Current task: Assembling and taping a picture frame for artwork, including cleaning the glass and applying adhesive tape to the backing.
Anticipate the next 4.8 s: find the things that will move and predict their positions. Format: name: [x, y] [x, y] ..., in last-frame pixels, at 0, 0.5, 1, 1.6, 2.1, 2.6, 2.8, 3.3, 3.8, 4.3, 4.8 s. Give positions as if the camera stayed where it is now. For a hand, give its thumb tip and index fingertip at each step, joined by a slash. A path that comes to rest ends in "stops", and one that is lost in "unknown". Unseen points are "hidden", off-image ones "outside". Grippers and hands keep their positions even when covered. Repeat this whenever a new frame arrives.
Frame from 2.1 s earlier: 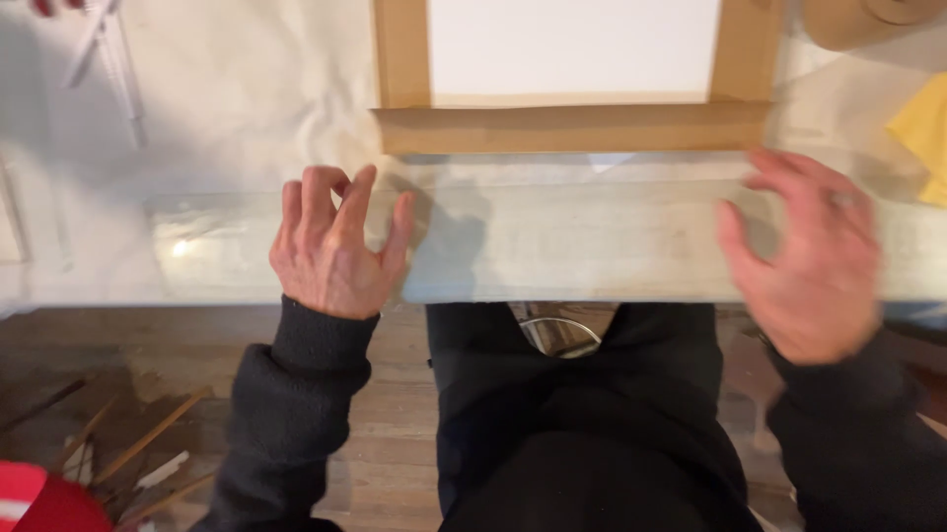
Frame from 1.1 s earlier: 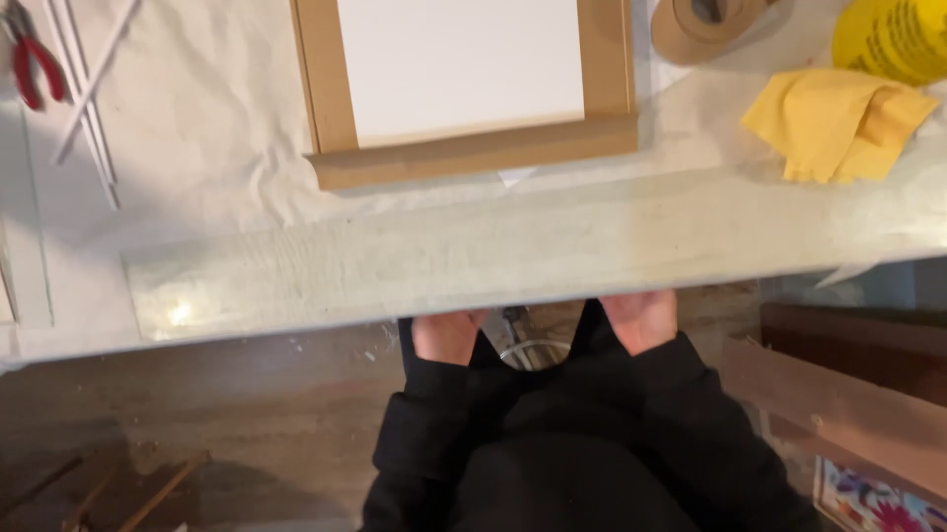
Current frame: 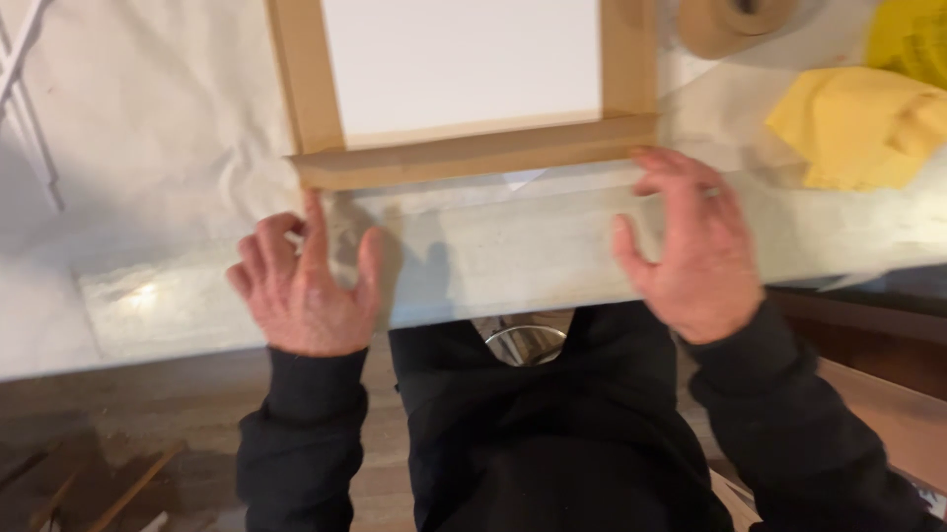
yellow cloth: [858, 127] [858, 127] [858, 127] [858, 127] [858, 127] [858, 127] [858, 127] [858, 127] [858, 127] [853, 68] [667, 131]
left hand: [372, 234]/[303, 192] [367, 238]/[314, 197] [357, 228]/[254, 173] [388, 242]/[271, 182] [379, 219]/[263, 148] [375, 212]/[258, 137] [379, 212]/[255, 133] [379, 206]/[267, 125] [446, 350]/[371, 245] [572, 397]/[550, 314] [519, 344]/[491, 288]
right hand: [620, 222]/[643, 180] [701, 176]/[719, 152] [590, 226]/[618, 139] [563, 238]/[611, 131] [554, 227]/[607, 114] [552, 209]/[615, 95] [551, 212]/[628, 94] [551, 205]/[646, 85] [821, 176]/outside [850, 95]/[887, 61] [687, 158]/[670, 134]

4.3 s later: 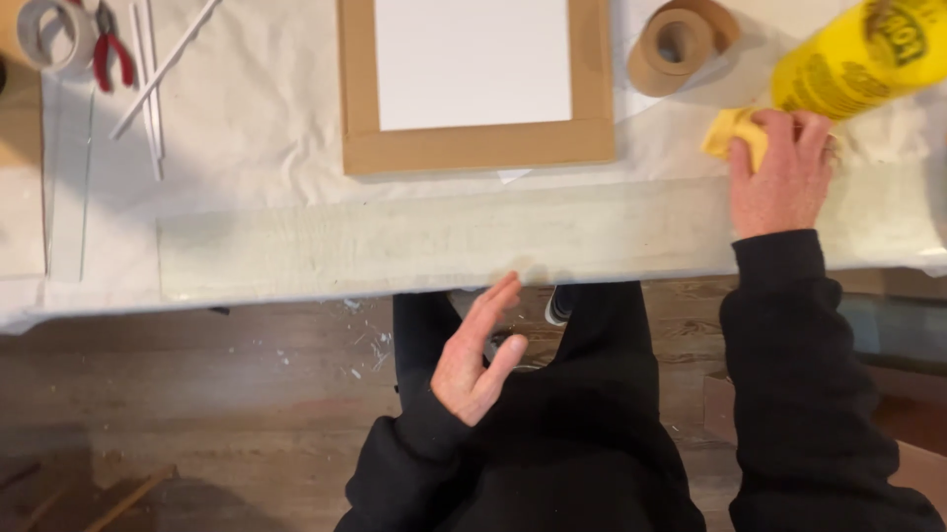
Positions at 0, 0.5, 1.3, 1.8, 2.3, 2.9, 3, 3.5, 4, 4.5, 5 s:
yellow cloth: [740, 136] [617, 170] [612, 205] [506, 208] [384, 197] [375, 192] [374, 193] [387, 188] [373, 187] [428, 176] [599, 188]
left hand: [520, 341]/[509, 279] [484, 303]/[466, 253] [361, 214]/[338, 199] [364, 221]/[329, 195] [330, 232]/[305, 196] [339, 224]/[312, 194] [339, 225]/[309, 194] [333, 236]/[299, 203] [327, 238]/[298, 200] [338, 235]/[308, 190] [354, 236]/[338, 202]
right hand: [742, 155]/[761, 132] [619, 183]/[605, 164] [585, 191]/[583, 174] [474, 199]/[467, 184] [352, 205]/[343, 190] [347, 206]/[335, 189] [350, 205]/[339, 190] [355, 196]/[343, 185] [328, 207]/[319, 194] [355, 203]/[342, 193] [557, 197]/[545, 181]

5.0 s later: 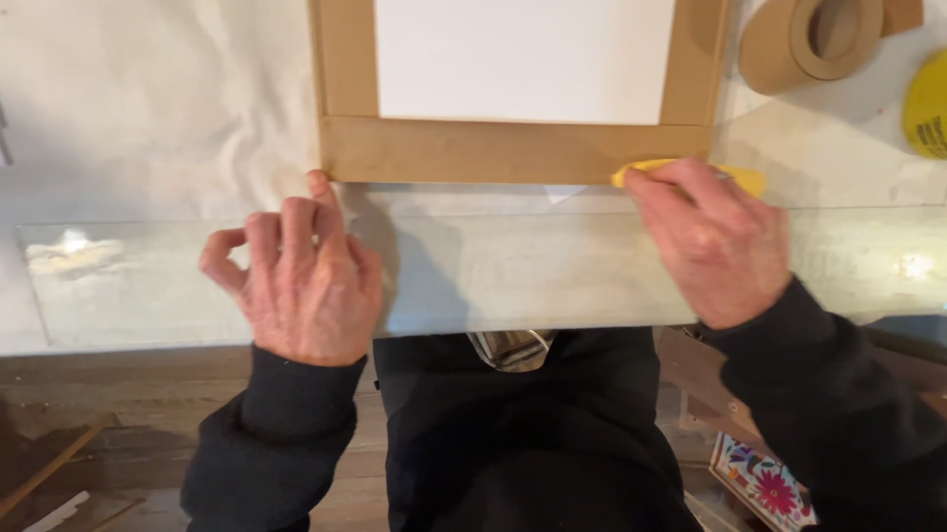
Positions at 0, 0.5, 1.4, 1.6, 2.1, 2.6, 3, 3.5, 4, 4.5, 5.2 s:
yellow cloth: [681, 173] [746, 156] [662, 135] [662, 124] [573, 117] [338, 120] [268, 110] [235, 72] [265, 99] [280, 110] [705, 131]
left hand: [338, 234]/[310, 184] [344, 244]/[315, 186] [324, 248]/[294, 183] [326, 250]/[292, 180] [311, 251]/[269, 182] [297, 259]/[247, 198] [305, 266]/[249, 205] [305, 263]/[252, 202] [306, 266]/[247, 204] [312, 258]/[261, 194] [347, 251]/[299, 187]
right hand: [643, 199]/[631, 176] [745, 192]/[702, 161] [656, 187]/[634, 157] [659, 180]/[623, 150] [575, 185]/[531, 175] [377, 189]/[315, 187] [311, 175]/[268, 172] [292, 162]/[252, 155] [308, 136]/[269, 138] [321, 181]/[268, 180] [704, 199]/[653, 174]

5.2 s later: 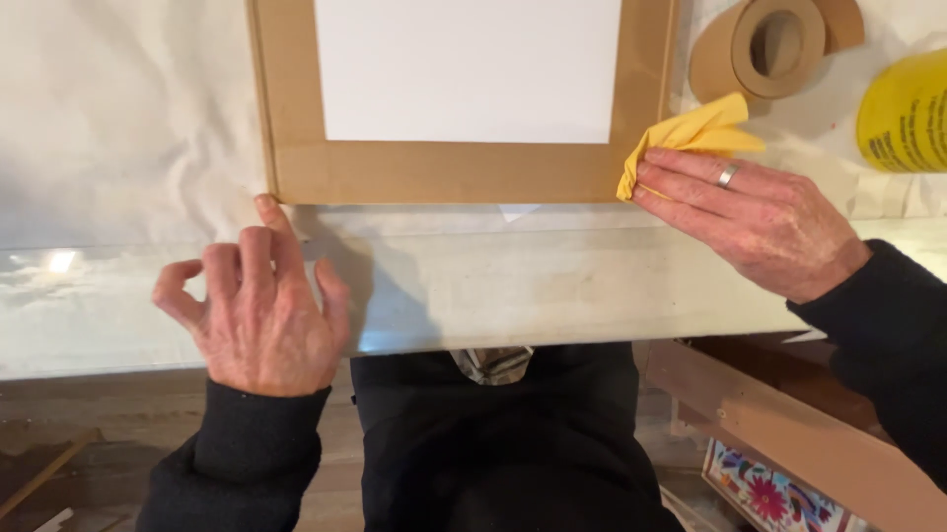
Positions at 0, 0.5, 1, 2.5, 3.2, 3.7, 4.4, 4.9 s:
yellow cloth: [688, 133] [705, 100] [680, 127] [676, 136] [675, 197] [649, 186] [650, 202] [648, 187]
left hand: [315, 267]/[260, 201] [311, 261]/[256, 194] [301, 258]/[242, 185] [309, 265]/[243, 197] [308, 269]/[239, 198] [303, 271]/[239, 198] [301, 267]/[232, 195] [302, 267]/[231, 196]
right hand: [689, 204]/[636, 179] [695, 164]/[649, 135] [692, 190]/[652, 163] [699, 166]/[660, 139] [649, 193]/[651, 176] [660, 211]/[641, 194] [686, 226]/[646, 207] [659, 223]/[620, 194]

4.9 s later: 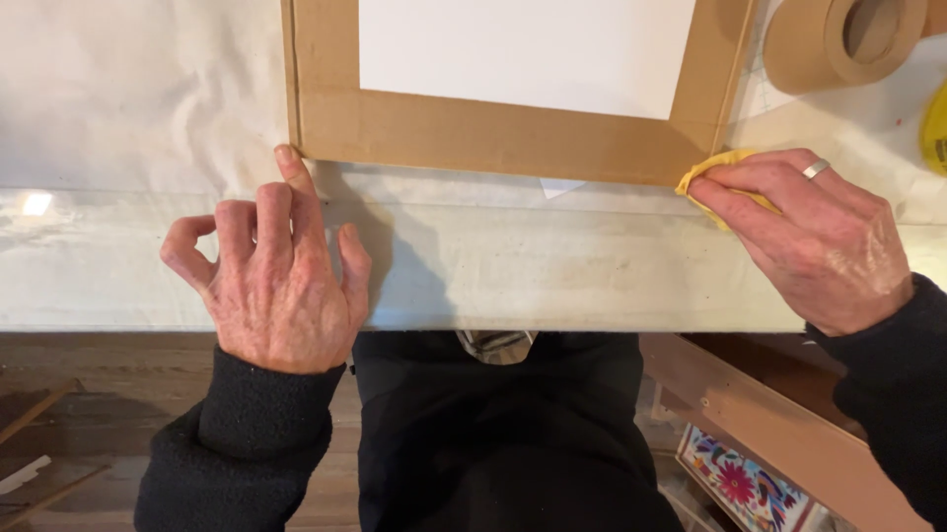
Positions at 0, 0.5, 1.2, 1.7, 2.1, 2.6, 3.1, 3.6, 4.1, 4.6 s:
yellow cloth: [719, 171] [692, 177] [600, 190] [263, 183] [270, 154] [298, 142] [312, 58] [407, 85] [823, 156] outside
left hand: [343, 229]/[277, 145] [339, 226]/[272, 150] [335, 235]/[265, 165] [275, 263]/[211, 214] [238, 323]/[168, 275] [244, 331]/[184, 286] [254, 342]/[195, 298] [366, 298]/[290, 216] [451, 306]/[401, 217] [522, 314]/[528, 237]
right hand: [725, 211]/[689, 177] [695, 208]/[672, 185] [615, 207]/[588, 183] [295, 200]/[267, 189] [301, 183]/[266, 166] [309, 128]/[265, 130] [299, 54]/[236, 36] [412, 198]/[337, 138] [795, 215]/[761, 162] outside

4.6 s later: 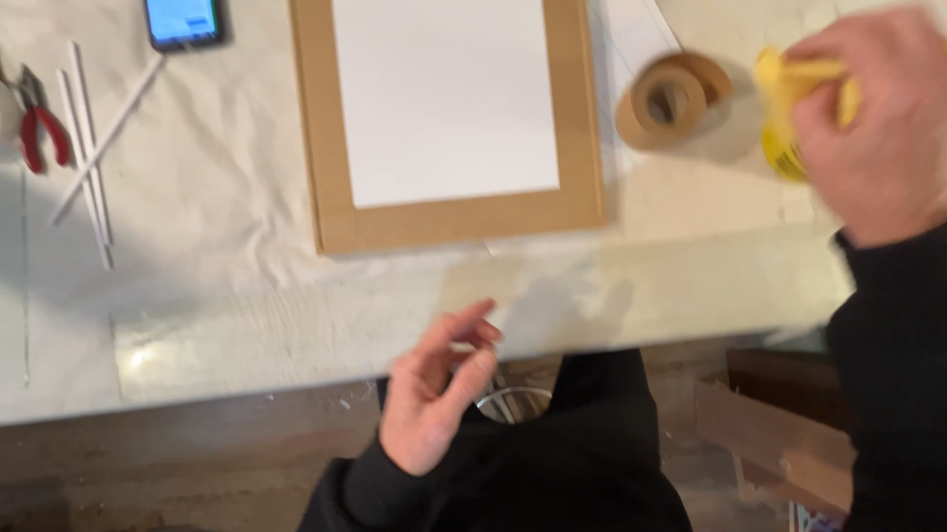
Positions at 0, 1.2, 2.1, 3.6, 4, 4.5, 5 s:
picture frame with white backing and brown tape: [447, 89] [447, 89] outside outside outside outside outside
yellow cloth: [799, 81] outside stops
left hand: [488, 362]/[489, 310] [155, 229]/[198, 211] [324, 31]/[272, 27] outside outside outside outside
right hand: [832, 80]/[813, 65] [607, 262]/[607, 232] [559, 14]/outside outside outside outside outside

